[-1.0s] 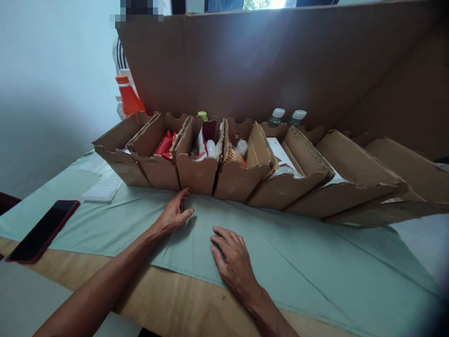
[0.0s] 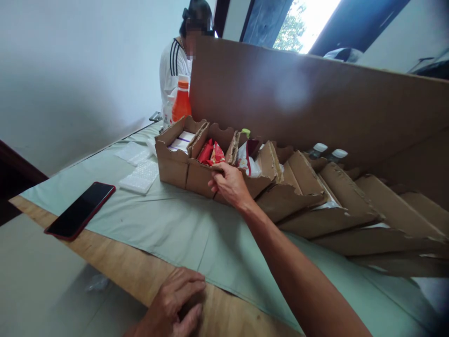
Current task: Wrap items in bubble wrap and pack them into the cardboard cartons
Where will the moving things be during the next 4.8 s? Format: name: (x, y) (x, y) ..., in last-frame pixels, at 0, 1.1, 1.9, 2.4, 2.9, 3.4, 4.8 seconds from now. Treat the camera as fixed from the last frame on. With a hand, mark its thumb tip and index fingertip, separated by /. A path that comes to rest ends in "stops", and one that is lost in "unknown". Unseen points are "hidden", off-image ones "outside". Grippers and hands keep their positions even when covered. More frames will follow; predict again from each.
cardboard carton with red snack packets: (209, 159) (270, 276) (298, 240) (296, 244) stops
small bubble wrap sheet: (140, 177) (140, 177) (140, 177) (140, 177) (160, 203) (223, 306) (250, 294)
left hand: (193, 302)/(210, 286) (208, 274)/(194, 232) (227, 252)/(225, 228) (168, 216)/(170, 201) (147, 228)/(152, 225) (195, 310)/(202, 311) (219, 289)/(225, 286)
right hand: (213, 172)/(207, 166) (272, 332)/(292, 289) (291, 274)/(287, 266) (284, 274)/(283, 268) (286, 276)/(284, 268) outside/(246, 307) (275, 328)/(265, 308)

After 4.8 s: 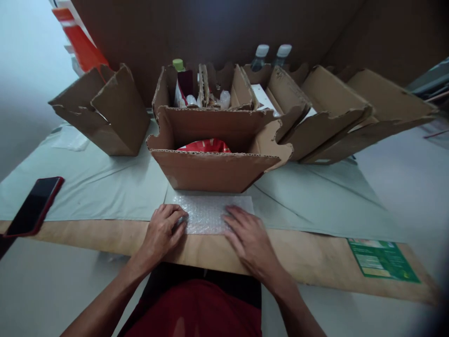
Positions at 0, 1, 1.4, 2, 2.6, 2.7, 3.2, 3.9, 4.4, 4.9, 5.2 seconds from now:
small bubble wrap sheet: (209, 213) (209, 245) (210, 253) (197, 226) (194, 225) (195, 227) (193, 221) (197, 230) (215, 254) (293, 108) (238, 146)
left hand: (182, 219)/(188, 215) (170, 213)/(174, 198) (202, 209)/(211, 197) (180, 251)/(187, 235) (181, 255)/(186, 235) (179, 254)/(188, 243) (183, 241)/(187, 227) (180, 246)/(181, 230) (206, 262)/(217, 256) (197, 216)/(205, 211) (198, 219)/(208, 214)
right hand: (228, 228)/(222, 218) (237, 266)/(236, 239) (220, 314)/(215, 283) (225, 288)/(221, 249) (207, 253)/(197, 249) (208, 251)/(198, 248) (208, 243)/(197, 236) (205, 233)/(201, 227) (217, 259)/(211, 246) (317, 107)/(324, 92) (242, 140)/(248, 143)

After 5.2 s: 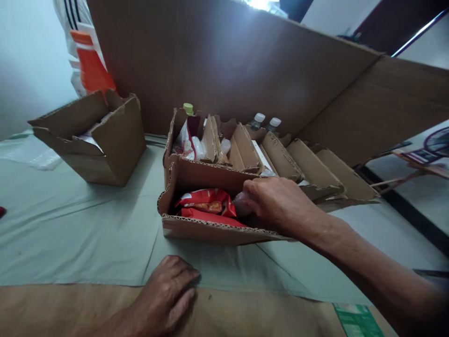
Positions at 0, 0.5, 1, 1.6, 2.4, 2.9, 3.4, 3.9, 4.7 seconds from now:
cardboard carton with red snack packets: (214, 206) (214, 206) (222, 216) (271, 266) (134, 256) (136, 231) (127, 206) (136, 155) (135, 150)
small bubble wrap sheet: (241, 202) (243, 210) (243, 210) (280, 244) (174, 252) (161, 244) (148, 222) hidden hidden
left hand: (191, 286)/(203, 279) (186, 278)/(198, 273) (181, 233)/(168, 196) (206, 303)/(184, 238) (89, 272)/(70, 235) (92, 276)/(110, 219) unknown
right hand: (245, 197)/(251, 201) (264, 195)/(261, 186) (249, 238)/(247, 223) (283, 309)/(286, 272) (189, 277)/(190, 254) (170, 262)/(172, 256) (162, 247)/(158, 233) (166, 242)/(161, 226) (166, 242)/(159, 232)

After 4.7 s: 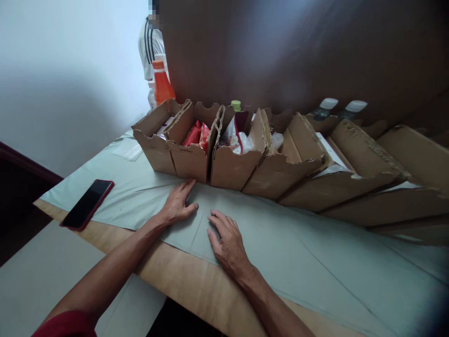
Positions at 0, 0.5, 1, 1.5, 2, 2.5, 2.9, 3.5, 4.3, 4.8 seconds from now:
cardboard carton with white and purple packs: (158, 139) (158, 139) (154, 162) (155, 223) (184, 219) (269, 202) (264, 205) stops
long bubble wrap sheet: (126, 149) (126, 149) (126, 149) (126, 149) (126, 149) (126, 149) (126, 149) (139, 166) (215, 290) (285, 287)
left hand: (194, 204)/(197, 180) (156, 154)/(159, 136) (150, 174)/(150, 179) (121, 181)/(107, 152) (129, 208)/(154, 197) (197, 216)/(203, 204) (156, 158)/(155, 151) (134, 172)/(132, 160) (199, 252)/(212, 247) (241, 311)/(239, 234)
right hand: (212, 229)/(206, 219) (211, 229)/(205, 223) (211, 230)/(204, 225) (214, 231)/(207, 226) (237, 263)/(236, 227) (299, 236)/(289, 226) (289, 235)/(288, 231) (284, 235)/(286, 227) (255, 299)/(273, 284) (310, 289)/(294, 276)

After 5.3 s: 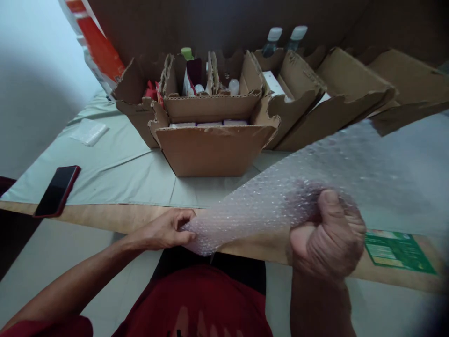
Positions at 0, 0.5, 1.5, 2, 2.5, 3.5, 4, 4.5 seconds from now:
long bubble wrap sheet: (288, 195) (231, 201) (233, 200) (245, 206) (235, 204) (226, 203) stops
left hand: (199, 238)/(193, 234) (179, 191)/(178, 177) (189, 205)/(197, 199) (221, 217)/(231, 211) (233, 207)/(235, 197) (220, 211)/(220, 201) (222, 215)/(220, 200) (213, 200)/(216, 185)
right hand: (318, 189)/(319, 187) (282, 210)/(287, 206) (290, 205)/(292, 197) (298, 203)/(304, 195) (245, 216)/(251, 189) (239, 207)/(234, 199) (234, 211)/(228, 198) (248, 199)/(250, 198)

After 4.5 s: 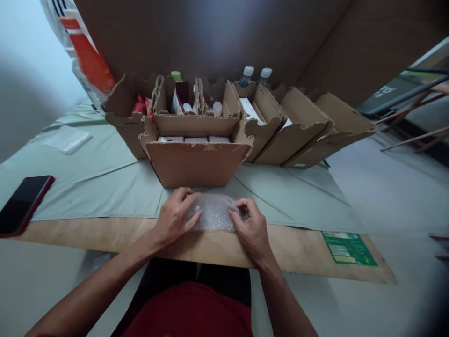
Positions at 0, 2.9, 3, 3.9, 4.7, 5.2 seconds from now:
cardboard carton with white and purple packs: (196, 153) (196, 153) (196, 153) (196, 153) (200, 154) (198, 165)
long bubble wrap sheet: (213, 213) (201, 138) (200, 139) (196, 140) (197, 139) (196, 153)
left hand: (199, 209)/(201, 195) (174, 140)/(177, 145) (174, 144)/(176, 147) (173, 137)/(182, 146) (173, 159)/(164, 145) (169, 188)/(160, 172)
right hand: (230, 208)/(232, 207) (232, 138)/(222, 141) (233, 139)/(222, 141) (222, 134)/(211, 143) (224, 157)/(230, 141) (238, 185)/(254, 154)

